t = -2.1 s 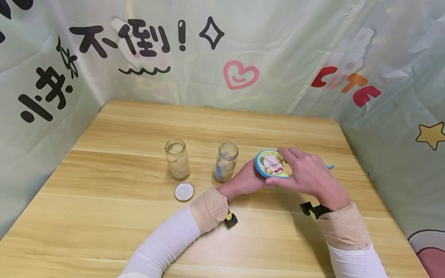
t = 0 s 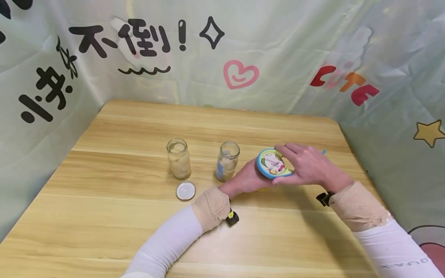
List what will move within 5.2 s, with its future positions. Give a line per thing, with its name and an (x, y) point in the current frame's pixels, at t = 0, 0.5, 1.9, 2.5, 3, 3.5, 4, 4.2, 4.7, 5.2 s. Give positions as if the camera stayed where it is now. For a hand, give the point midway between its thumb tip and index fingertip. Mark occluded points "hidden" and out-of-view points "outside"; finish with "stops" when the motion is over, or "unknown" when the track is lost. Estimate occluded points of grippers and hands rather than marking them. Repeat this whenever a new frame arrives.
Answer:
blue and green jar opener: (290, 171) (290, 170) (305, 198) (295, 216) (278, 211) (294, 209) stops
jar lid with colorful label and white underside: (273, 163) (273, 162) (288, 191) (282, 212) (278, 211) (275, 211) stops
right hand: (279, 166) (279, 166) (294, 195) (288, 219) (289, 215) (288, 212) (285, 211) (284, 209) (283, 209) (287, 217)

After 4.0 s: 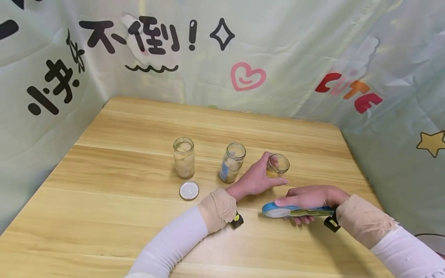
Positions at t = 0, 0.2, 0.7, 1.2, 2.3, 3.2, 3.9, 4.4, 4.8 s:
right hand: (289, 214) (288, 212) (287, 212) (290, 220) (289, 215) (289, 216) (289, 213) (295, 215) (299, 218)

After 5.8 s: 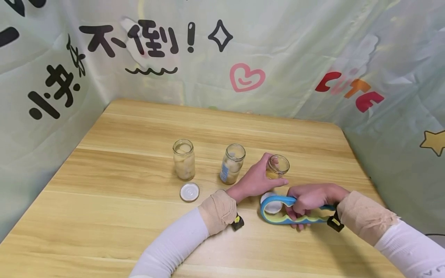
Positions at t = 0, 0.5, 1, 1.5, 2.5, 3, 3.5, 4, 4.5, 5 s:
blue and green jar opener: (297, 212) (300, 215) (301, 219) (306, 224) (323, 224) (330, 215) (315, 189) (312, 183) (309, 180) (309, 180)
left hand: (287, 171) (288, 171) (288, 171) (289, 172) (289, 165) (294, 160) (299, 157) (293, 152) (268, 138) (238, 130)
right hand: (304, 218) (301, 225) (293, 215) (292, 220) (307, 219) (316, 206) (318, 191) stops

